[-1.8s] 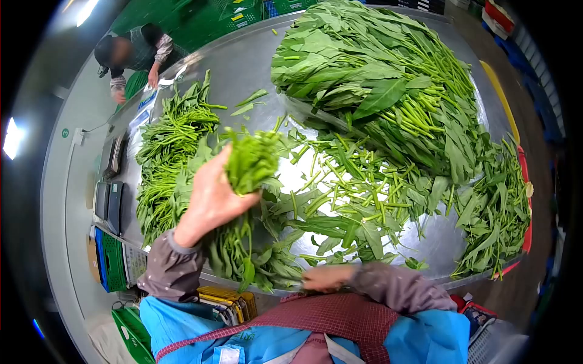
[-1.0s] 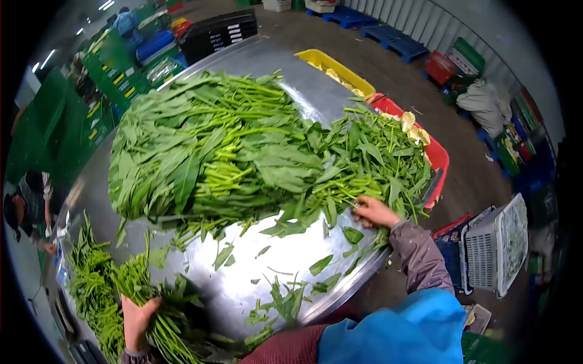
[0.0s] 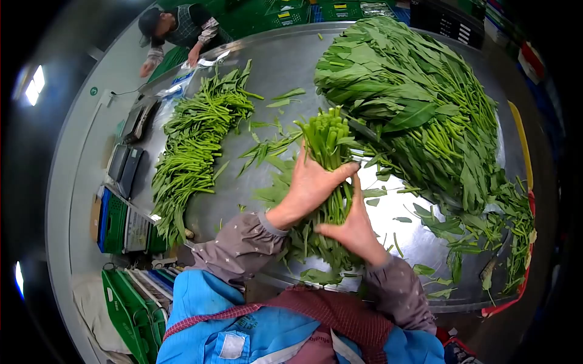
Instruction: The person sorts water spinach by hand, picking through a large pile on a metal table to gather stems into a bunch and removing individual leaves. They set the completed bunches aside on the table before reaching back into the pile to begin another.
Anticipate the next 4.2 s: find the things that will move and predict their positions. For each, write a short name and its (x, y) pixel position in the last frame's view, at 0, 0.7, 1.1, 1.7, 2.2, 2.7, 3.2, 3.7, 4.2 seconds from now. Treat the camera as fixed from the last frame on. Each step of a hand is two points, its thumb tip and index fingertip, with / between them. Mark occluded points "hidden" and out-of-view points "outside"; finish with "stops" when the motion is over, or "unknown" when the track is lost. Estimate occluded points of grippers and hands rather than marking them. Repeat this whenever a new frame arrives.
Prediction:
bunch of water spinach: (326, 191) (332, 240) (331, 221) (329, 239) (322, 191) (312, 252) (313, 253) (318, 251) (320, 254)
left hand: (352, 168)/(332, 142) (303, 236)/(316, 244) (326, 268)/(329, 244) (327, 266)/(336, 256) (299, 235)/(306, 217) (278, 288)/(291, 277) (279, 295)/(294, 279) (290, 298)/(306, 281) (292, 295)/(309, 278)
right hand: (318, 227)/(359, 176) (373, 234)/(359, 240) (335, 255)/(347, 240) (330, 260)/(335, 254) (307, 232)/(309, 219) (352, 261)/(348, 277) (441, 207)/(433, 213) (393, 210)/(397, 198) (427, 192)/(424, 193)

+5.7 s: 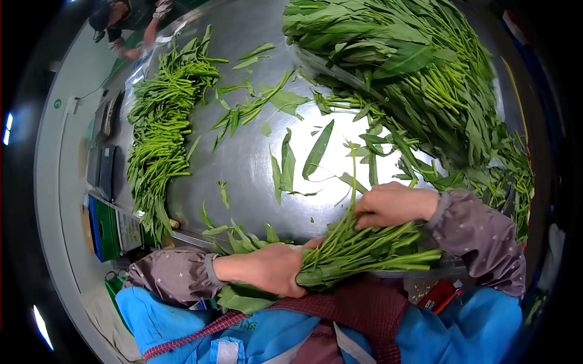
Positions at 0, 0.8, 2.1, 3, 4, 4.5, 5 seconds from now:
bunch of water spinach: (342, 255) (348, 237) (313, 225) (300, 222) stops
left hand: (300, 291)/(321, 264) (307, 284)/(328, 252) (276, 275)/(292, 253) (270, 273)/(282, 246) (277, 282)/(290, 253) (274, 278)/(284, 248) (268, 277)/(283, 250)
right hand: (361, 228)/(356, 221) (418, 192)/(418, 175) (401, 211)/(396, 192) (384, 229)/(383, 205) (373, 221)/(374, 216) (348, 236)/(354, 216) (453, 159)/(444, 160)

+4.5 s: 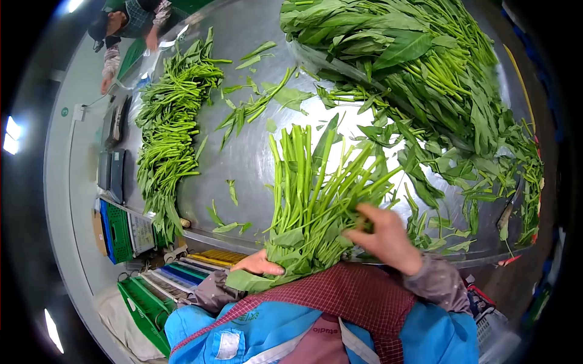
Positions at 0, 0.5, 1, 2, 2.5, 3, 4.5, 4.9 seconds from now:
bunch of water spinach: (312, 217) (312, 218) (316, 221) (318, 220) (330, 231) hidden (322, 226) (323, 228)
left hand: (282, 273)/(293, 243) (277, 273)/(292, 245) (269, 271)/(291, 245) (278, 278)/(294, 249) (287, 282)/(307, 259) unknown
right hand: (354, 228)/(361, 209) (458, 146)/(449, 147) (388, 174)/(386, 167) (448, 164)/(440, 168) (366, 211)/(356, 198) (409, 205)/(402, 183) (392, 199)/(385, 194) (414, 175)/(411, 177)

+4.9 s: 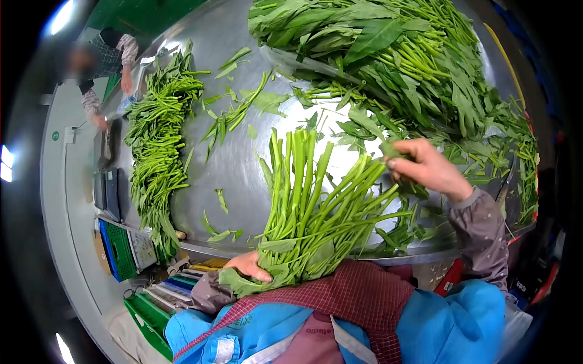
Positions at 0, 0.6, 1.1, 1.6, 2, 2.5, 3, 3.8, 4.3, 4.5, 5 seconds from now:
bunch of water spinach: (310, 227) (302, 226) (301, 226) (309, 225) (313, 224) (311, 222) (309, 229) (328, 239) (328, 261) (330, 252) (389, 224)
left hand: (271, 285)/(288, 252) (268, 280)/(287, 251) (270, 280)/(287, 253) (271, 285)/(289, 259) (273, 285)/(292, 255) (275, 277)/(287, 252) (274, 278)/(288, 255) (286, 289)/(309, 264) (287, 292)/(315, 267) (292, 286)/(320, 258) (307, 269)/(329, 241)
right hand: (394, 166)/(391, 168) (341, 234)/(341, 222) (368, 222)/(367, 212) (387, 163)/(379, 153) (379, 150)/(372, 152) (340, 254)/(341, 243) (346, 245)/(348, 239) (396, 198)/(384, 163) (342, 241)/(338, 220) (370, 272)/(344, 217) (376, 257)/(351, 213)

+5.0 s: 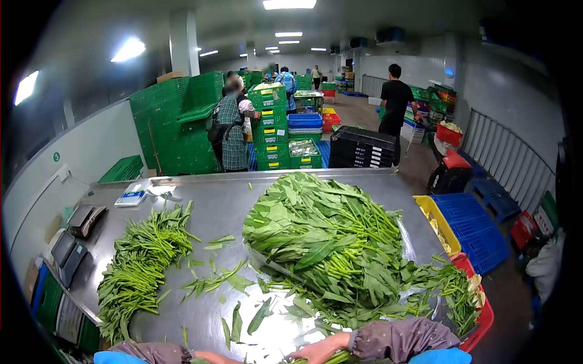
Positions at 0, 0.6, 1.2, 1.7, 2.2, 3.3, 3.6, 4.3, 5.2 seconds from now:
bunch of water spinach: (314, 359) (223, 355) (273, 337) (271, 331) (272, 289) (244, 328) (245, 325) (257, 329) (259, 336)
left hand: outside outside (221, 333)/(220, 325) outside (267, 362)/(275, 348) outside/(274, 358) (268, 359)/(270, 351) (264, 363)/(273, 361) outside
right hand: outside/(288, 356) outside/(303, 350) outside/(308, 349) outside/(300, 358) (269, 349)/(276, 324) (274, 362)/(281, 350) outside/(272, 342) (281, 361)/(277, 359) (287, 359)/outside

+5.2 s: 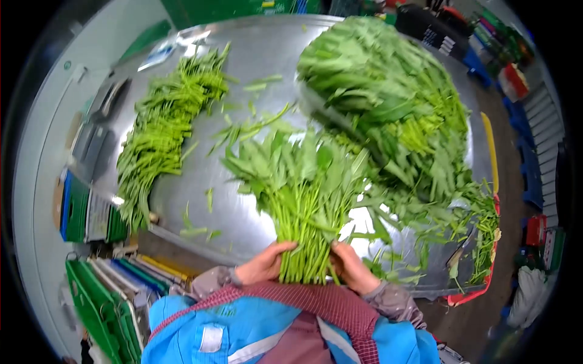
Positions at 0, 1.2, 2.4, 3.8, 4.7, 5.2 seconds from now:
bunch of water spinach: (302, 205) (298, 199) (301, 204) (312, 199) (311, 196) (308, 202)
left hand: (294, 244)/(308, 245) (297, 240)/(313, 238) (307, 243)/(315, 238) (316, 249)/(315, 237) (314, 251)/(312, 235) (314, 248)/(320, 237)
right hand: (331, 243)/(322, 250) (309, 252)/(309, 245) (320, 246)/(318, 241) (318, 247)/(327, 243) (318, 248)/(327, 245) (397, 232)/(401, 218)

